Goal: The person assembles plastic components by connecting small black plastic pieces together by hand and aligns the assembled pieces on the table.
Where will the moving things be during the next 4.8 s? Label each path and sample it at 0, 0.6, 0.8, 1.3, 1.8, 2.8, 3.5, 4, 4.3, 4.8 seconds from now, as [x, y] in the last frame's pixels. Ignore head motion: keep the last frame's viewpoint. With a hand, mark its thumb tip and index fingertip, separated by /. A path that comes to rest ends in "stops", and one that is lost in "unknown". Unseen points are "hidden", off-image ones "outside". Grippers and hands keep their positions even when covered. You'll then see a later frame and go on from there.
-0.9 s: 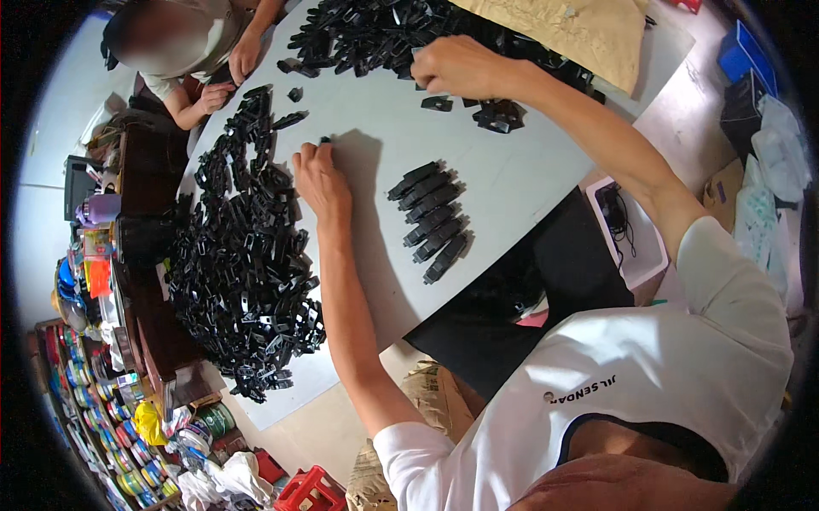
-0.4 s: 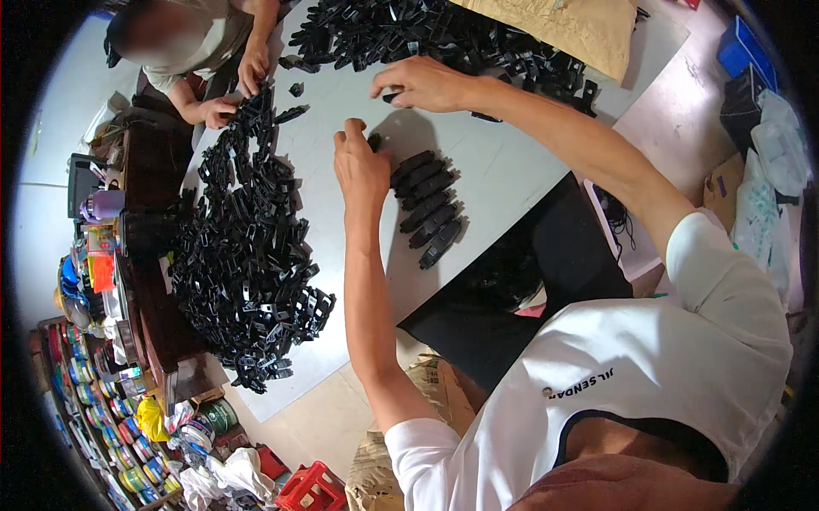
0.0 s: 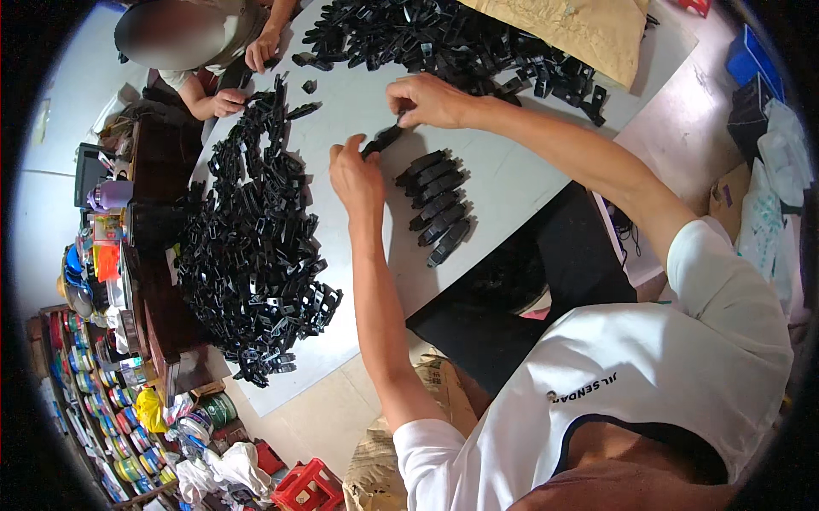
row of assembled black plastic buckles: [436, 204] [436, 204] [436, 204] [436, 204] [436, 204] [434, 236] hidden hidden hidden hidden
black plastic buckle piece: hidden [382, 107] [375, 115] [365, 104] [390, 133] hidden hidden hidden hidden hidden
left hand: [368, 157]/[359, 139] [377, 158]/[369, 144] [364, 149]/[352, 140] [371, 123]/[367, 124] [379, 160]/[368, 146] [423, 292]/[463, 252] [440, 266]/[458, 260] [431, 324]/[422, 321] [434, 349]/[431, 350] [447, 397]/[449, 387]
right hand: [401, 125]/[398, 114] [391, 103]/[386, 95] [386, 120]/[376, 110] [349, 114]/[355, 113] [400, 133]/[395, 122] [428, 259]/[409, 233] [526, 285]/[514, 270] [576, 231]/[570, 214] [601, 245]/[589, 239] [632, 271]/[620, 266]

